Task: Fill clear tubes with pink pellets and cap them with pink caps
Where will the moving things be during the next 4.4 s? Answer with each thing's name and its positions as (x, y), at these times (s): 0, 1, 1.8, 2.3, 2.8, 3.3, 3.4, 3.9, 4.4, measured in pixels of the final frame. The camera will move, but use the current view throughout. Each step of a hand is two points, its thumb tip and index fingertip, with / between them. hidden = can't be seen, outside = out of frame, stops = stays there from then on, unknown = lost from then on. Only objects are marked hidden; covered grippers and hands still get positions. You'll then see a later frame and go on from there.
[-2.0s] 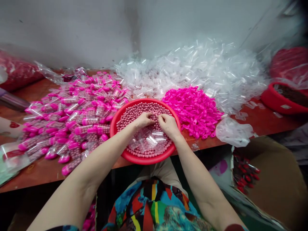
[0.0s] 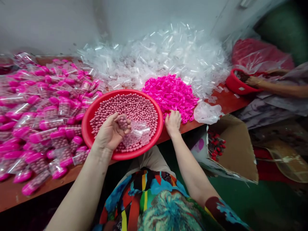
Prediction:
clear plastic tube: (122, 123) (128, 126) (127, 127) (127, 127) (132, 133) (123, 125) (123, 122) hidden hidden
pink cap: hidden (129, 117) (130, 118) (130, 119) (139, 129) (124, 117) (123, 114) hidden hidden
left hand: (119, 114)/(124, 116) (131, 123)/(133, 119) (132, 124)/(135, 120) (133, 121)/(135, 123) (139, 129)/(139, 132) (128, 118)/(129, 118) (127, 117)/(128, 118) (103, 108)/(102, 113) (101, 128)/(108, 120)
right hand: (167, 115)/(168, 112) (134, 120)/(131, 114) (132, 121)/(130, 117) (136, 124)/(128, 123) (131, 108)/(116, 111) (121, 129)/(120, 109) (124, 131)/(120, 110) (106, 127)/(100, 105) (111, 139)/(108, 131)

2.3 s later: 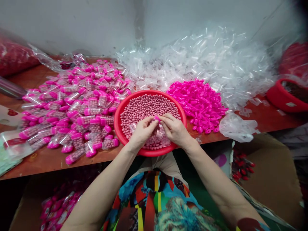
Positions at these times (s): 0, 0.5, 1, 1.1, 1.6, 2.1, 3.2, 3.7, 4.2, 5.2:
clear plastic tube: (154, 125) (158, 131) (150, 122) (151, 120) hidden hidden hidden hidden hidden hidden
pink cap: (157, 118) (165, 128) (152, 114) (152, 112) hidden hidden hidden hidden hidden hidden
clear plastic tube: hidden hidden hidden hidden hidden hidden (153, 114) (154, 111) (154, 108) (157, 125)
left hand: (161, 120)/(160, 123) (166, 129)/(164, 132) (156, 117)/(156, 117) (156, 116)/(155, 117) (135, 104)/(134, 108) (131, 121)/(137, 116) (151, 116)/(149, 114) (145, 109)/(148, 110) (159, 112)/(159, 111) (160, 112)/(165, 124)
right hand: (162, 123)/(155, 121) (161, 107)/(145, 108) (148, 125)/(149, 107) (149, 128)/(149, 108) (135, 121)/(135, 101) (136, 133)/(133, 125) (159, 121)/(158, 112) (160, 117)/(158, 113) (166, 116)/(162, 116) (167, 125)/(161, 125)

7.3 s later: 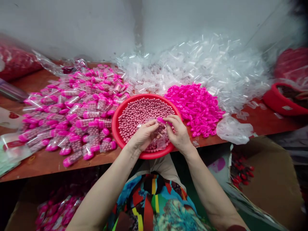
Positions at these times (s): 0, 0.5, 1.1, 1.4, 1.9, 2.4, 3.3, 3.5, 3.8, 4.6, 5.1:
clear plastic tube: (158, 128) (155, 129) (156, 128) (156, 128) (150, 125) (145, 121) hidden hidden hidden hidden hidden
pink cap: (161, 120) (157, 122) (161, 123) (162, 124) (155, 119) (145, 114) hidden hidden hidden hidden hidden
clear plastic tube: hidden hidden hidden hidden hidden hidden (147, 113) (150, 113) (156, 113) (148, 127) (145, 127)
left hand: (161, 124)/(163, 121) (161, 123)/(161, 124) (166, 126)/(160, 124) (162, 123)/(160, 123) (158, 121)/(154, 119) (146, 113)/(145, 112) (147, 116)/(147, 117) (152, 120)/(154, 119) (160, 118)/(158, 117) (149, 125)/(152, 119) (148, 119)/(148, 119)
right hand: (167, 124)/(161, 120) (163, 125)/(157, 124) (157, 116)/(147, 105) (179, 103)/(155, 99) (152, 129)/(151, 116) (150, 129)/(151, 111) (158, 115)/(154, 111) (195, 108)/(192, 105) (187, 116)/(185, 114) (158, 122)/(155, 118) (160, 123)/(153, 120)

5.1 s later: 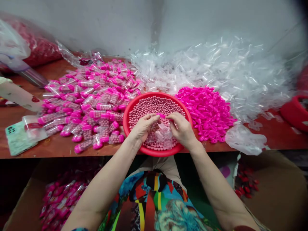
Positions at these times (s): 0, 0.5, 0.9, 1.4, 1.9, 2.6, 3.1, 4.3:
clear plastic tube: (156, 124) (157, 123) (157, 126) (158, 122) (158, 124) (162, 128) (157, 122) hidden
pink cap: (161, 116) (162, 115) (163, 121) (161, 114) (161, 118) (168, 127) (162, 115) hidden
left hand: (161, 116)/(159, 117) (161, 116)/(162, 118) (158, 122)/(159, 120) (163, 120)/(163, 119) (164, 119)/(163, 120) (169, 127)/(169, 129) (163, 118)/(164, 118) (153, 117)/(153, 113)
right hand: (170, 122)/(165, 119) (165, 118)/(162, 114) (167, 123)/(161, 120) (165, 117)/(161, 114) (165, 121)/(158, 117) (171, 103)/(153, 105) (175, 106)/(169, 103) (151, 120)/(151, 116)

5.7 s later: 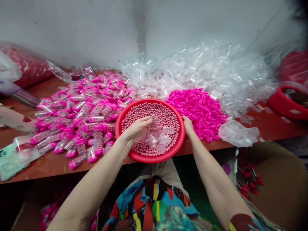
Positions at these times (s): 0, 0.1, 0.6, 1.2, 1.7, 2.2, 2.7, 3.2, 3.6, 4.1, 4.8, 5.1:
clear plastic tube: (153, 122) (153, 123) (147, 130) (146, 134) (146, 132) (145, 134) (149, 135) (148, 134) (149, 135) (149, 134) (151, 135) hidden
pink cap: hidden hidden (149, 122) (150, 125) (148, 124) (146, 126) (151, 127) (150, 127) (151, 128) (151, 128) (157, 132) hidden
left hand: (154, 120)/(157, 118) (152, 122)/(156, 119) (145, 125)/(152, 124) (145, 127)/(151, 128) (148, 129)/(150, 127) (147, 128)/(149, 128) (151, 131)/(153, 130) (150, 130)/(151, 131) (150, 131)/(153, 129) (150, 130)/(154, 129) (158, 133)/(159, 135) (159, 135)/(155, 141)
right hand: (179, 119)/(178, 119) (181, 118)/(181, 119) (154, 126)/(150, 121) (155, 127)/(149, 124) (152, 127)/(148, 124) (152, 130)/(146, 127) (154, 130)/(152, 127) (153, 131)/(148, 129) (155, 131)/(151, 127) (155, 129)/(152, 127) (163, 115)/(147, 107) (150, 126)/(140, 111)

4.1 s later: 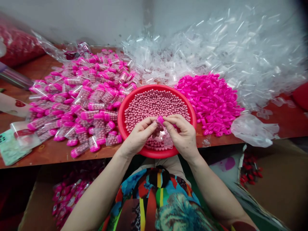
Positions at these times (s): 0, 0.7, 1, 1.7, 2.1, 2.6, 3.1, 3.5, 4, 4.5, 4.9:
pink cap: (160, 120) (167, 126) hidden hidden hidden hidden hidden hidden hidden hidden hidden
clear plastic tube: hidden hidden hidden hidden hidden (157, 122) (160, 111) (162, 104) (162, 117) (153, 128) (155, 124)
pink cap: hidden hidden hidden hidden hidden hidden hidden hidden hidden (160, 109) (157, 115)
left hand: (159, 123)/(163, 122) (169, 127)/(168, 128) (170, 130)/(164, 136) (149, 131)/(149, 129) (149, 131)/(148, 132) (154, 124)/(157, 120) (163, 109)/(163, 112) (166, 108)/(165, 107) (160, 112)/(167, 108) (156, 119)/(159, 119) (156, 114)/(155, 114)
right hand: (165, 122)/(161, 120) (176, 105)/(155, 94) (162, 119)/(147, 99) (160, 131)/(155, 126) (160, 132)/(153, 127) (158, 118)/(159, 121) (170, 113)/(171, 109) (174, 107)/(166, 102) (192, 106)/(191, 104) (167, 113)/(164, 109) (161, 120)/(158, 115)

